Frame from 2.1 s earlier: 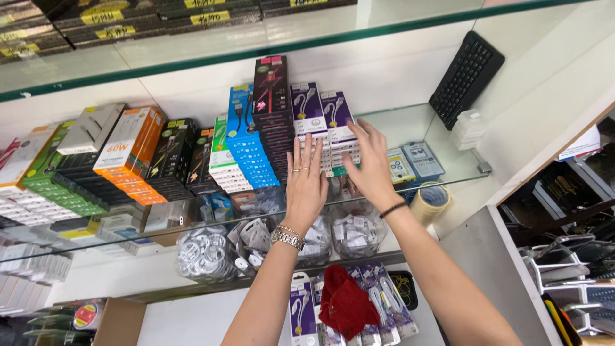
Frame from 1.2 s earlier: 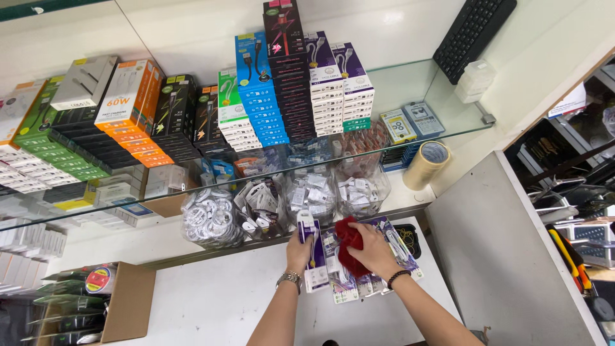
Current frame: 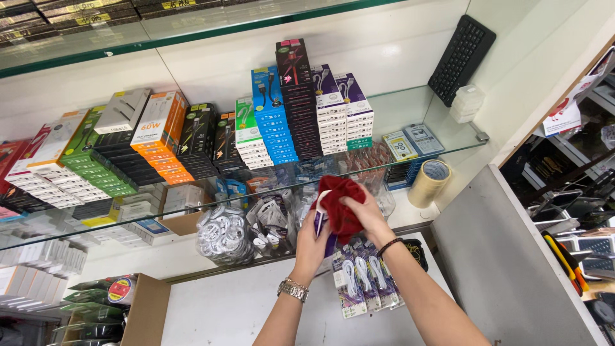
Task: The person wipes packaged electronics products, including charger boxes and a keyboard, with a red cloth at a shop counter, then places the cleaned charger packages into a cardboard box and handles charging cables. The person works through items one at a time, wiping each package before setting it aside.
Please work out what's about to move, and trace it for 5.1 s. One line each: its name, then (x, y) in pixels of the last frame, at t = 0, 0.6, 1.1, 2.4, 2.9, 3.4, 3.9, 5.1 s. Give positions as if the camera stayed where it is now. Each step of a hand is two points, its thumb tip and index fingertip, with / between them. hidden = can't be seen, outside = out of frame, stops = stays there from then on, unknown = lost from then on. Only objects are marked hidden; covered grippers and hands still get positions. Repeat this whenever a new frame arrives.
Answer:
red cloth: (341, 204) (334, 242) (329, 294) (391, 225) (391, 225) (381, 244) (356, 238) (346, 199)
purple and white cable box: (323, 223) (297, 239) (290, 249) (344, 89) (352, 83) stops
purple charger blister pack: (348, 284) (348, 284) (348, 284) (348, 284) (348, 284) (353, 287) (333, 250) (330, 215)
left hand: (327, 222)/(321, 206) (275, 214)/(284, 205) (270, 228)/(275, 218) (333, 133)/(332, 101) (354, 160)/(351, 145) (355, 234)/(355, 253) (339, 224)/(353, 225) (338, 234)/(339, 217)
right hand: (342, 198)/(344, 184) (324, 236)/(327, 217) (321, 283)/(322, 250) (350, 115)/(355, 94) (379, 166)/(379, 159) (372, 261)/(376, 235) (353, 245)/(361, 219) (343, 192)/(347, 186)

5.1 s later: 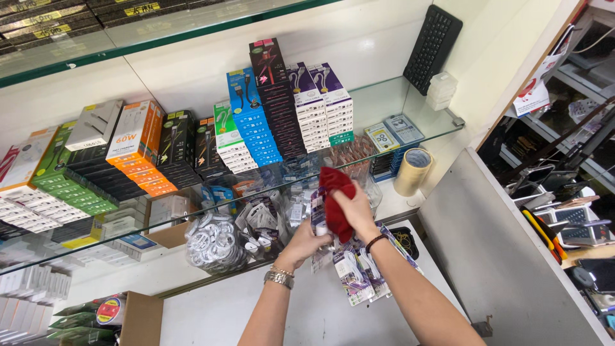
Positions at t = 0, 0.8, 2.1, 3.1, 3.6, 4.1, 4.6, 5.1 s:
red cloth: (336, 200) (331, 230) (364, 248) (364, 248) (367, 234) (354, 229) (357, 208) (367, 221)
purple charger blister pack: (321, 215) (281, 218) (384, 141) (355, 110) stops
purple charger blister pack: (353, 275) (353, 275) (353, 275) (353, 275) (345, 273) (330, 248) (327, 224) (322, 222)
left hand: (332, 237)/(330, 219) (278, 208)/(278, 202) (362, 161)/(349, 140) (329, 183)/(327, 180) (348, 240)/(342, 250) (331, 217)/(312, 231) (309, 208)/(326, 207) (323, 212)/(322, 206)
right hand: (332, 193)/(336, 186) (327, 238)/(329, 215) (399, 149)/(396, 136) (360, 182)/(359, 179) (366, 228)/(367, 218) (353, 228)/(352, 212) (350, 210)/(352, 195) (360, 214)/(359, 205)

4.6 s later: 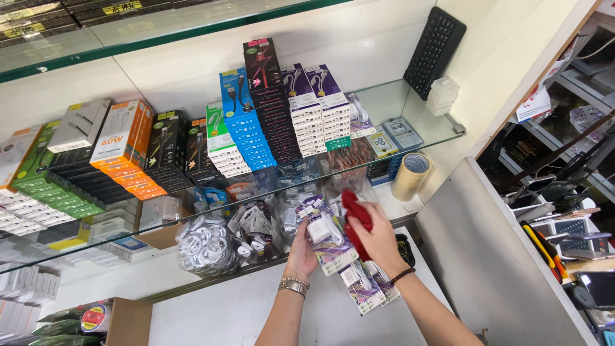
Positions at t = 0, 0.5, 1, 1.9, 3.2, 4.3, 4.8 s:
red cloth: (357, 221) (366, 234) (340, 203) (327, 254) (373, 238) (358, 254) (367, 242)
purple charger blister pack: (325, 234) (320, 232) (323, 235) (303, 205) (359, 106) stops
purple charger blister pack: (360, 284) (360, 284) (360, 284) (360, 284) hidden (355, 285) (345, 273)
left hand: (306, 217)/(324, 216) (320, 222)/(321, 214) (331, 250)/(321, 215) (302, 200)/(282, 196) (364, 155)/(355, 141) (334, 251)/(322, 248) (334, 235)/(338, 235)
right hand: (349, 223)/(351, 206) (359, 226)/(359, 216) (336, 194)/(336, 172) (333, 224)/(319, 225) (364, 107)/(373, 95) (365, 273)/(357, 246) (360, 255)/(365, 231)

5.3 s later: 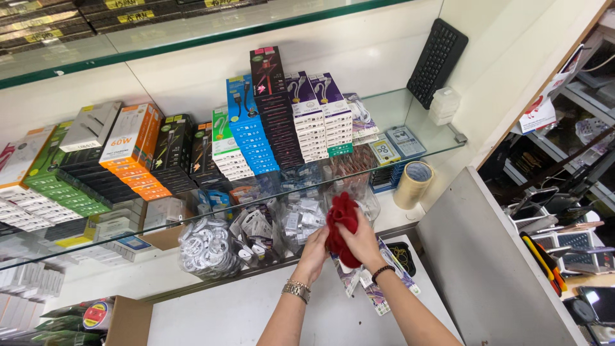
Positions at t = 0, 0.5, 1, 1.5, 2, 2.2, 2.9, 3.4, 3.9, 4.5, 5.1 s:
red cloth: (342, 226) (348, 229) (330, 243) (361, 237) (336, 218) (326, 247) (329, 293) (346, 266) (346, 266) (346, 266) (336, 284)
purple charger blister pack: (341, 261) (339, 253) (300, 220) (311, 234) (322, 249) (299, 230) (302, 232) (393, 145) (354, 107) stops
purple charger blister pack: (377, 291) (377, 291) (377, 291) (377, 291) (377, 291) (377, 291) (377, 291) (377, 291) (377, 291) (377, 291) (372, 273)
left hand: (326, 226)/(336, 224) (315, 205)/(324, 209) (290, 211)/(310, 211) (293, 213)/(309, 211) (305, 215)/(298, 213) (288, 211)/(283, 211) (282, 207)/(281, 209) (350, 146)/(340, 123) (345, 142)/(344, 109) (348, 222)/(346, 221) (345, 274)/(341, 268)
right hand: (342, 226)/(352, 208) (357, 220)/(352, 211) (335, 256)/(341, 229) (353, 241)/(359, 222) (349, 212)/(333, 212) (332, 233)/(321, 235) (326, 266)/(335, 246) (408, 159)/(407, 145) (357, 115)/(365, 92) (379, 196)/(372, 208) (362, 270)/(368, 250)

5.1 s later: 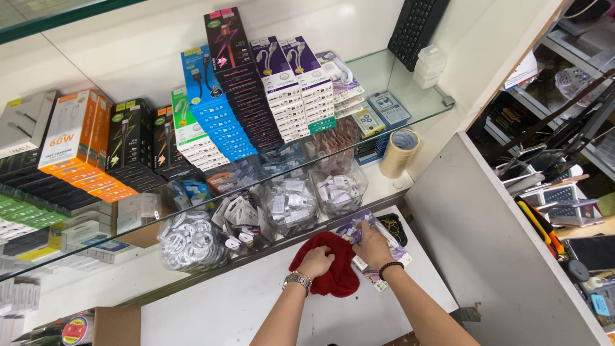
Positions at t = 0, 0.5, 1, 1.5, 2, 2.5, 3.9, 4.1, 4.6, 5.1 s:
red cloth: (329, 264) (322, 275) (279, 233) (295, 215) (318, 195) (294, 215) (360, 255) stops
purple charger blister pack: (365, 252) (296, 236) (286, 229) (303, 238) (306, 231) (265, 199) (367, 115) (355, 66) (334, 63) (336, 66)
left hand: (337, 253)/(332, 247) (281, 226)/(292, 220) (277, 226)/(289, 217) (313, 236)/(304, 210) (317, 238)/(314, 221) (269, 198)/(267, 188) (353, 125)/(327, 105) (341, 108)/(334, 76) (336, 115)/(332, 76) (354, 230)/(352, 231)
right hand: (354, 246)/(359, 225) (318, 248)/(324, 226) (293, 254)/(288, 224) (307, 215)/(310, 184) (311, 191)/(321, 176) (295, 234)/(297, 209) (379, 143)/(384, 121) (368, 78)/(380, 60) (346, 72)/(361, 49) (360, 224)/(371, 206)

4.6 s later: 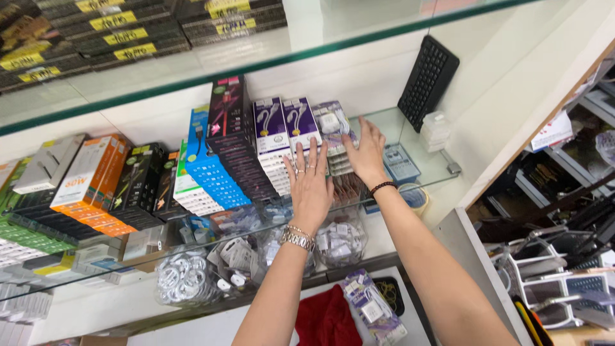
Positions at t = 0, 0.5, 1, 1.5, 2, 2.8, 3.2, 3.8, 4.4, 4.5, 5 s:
red cloth: (327, 319) (327, 319) (327, 319) (318, 345) (281, 312) (315, 320) (307, 324) (305, 301) (330, 312) stops
purple charger blister pack: (372, 308) (372, 311) (348, 296) (279, 283) (289, 314) (280, 279) (265, 267) (261, 276) (337, 188) (345, 169) (331, 120)
left hand: (327, 179)/(323, 144) (347, 291)/(345, 290) (342, 286)/(336, 274) (261, 269)/(292, 273) (278, 283)/(299, 279) (275, 272)/(271, 263) (255, 261)/(256, 259) (259, 276)/(256, 264) (332, 176)/(312, 161) (340, 157)/(313, 142) (334, 160)/(328, 139)
right hand: (343, 135)/(360, 115) (353, 285)/(368, 266) (351, 275)/(352, 259) (310, 332)/(311, 308) (298, 269)/(302, 243) (308, 271)/(302, 265) (299, 291)/(294, 296) (308, 302)/(309, 285) (355, 213)/(359, 188) (362, 182)/(370, 161) (336, 127)/(350, 113)

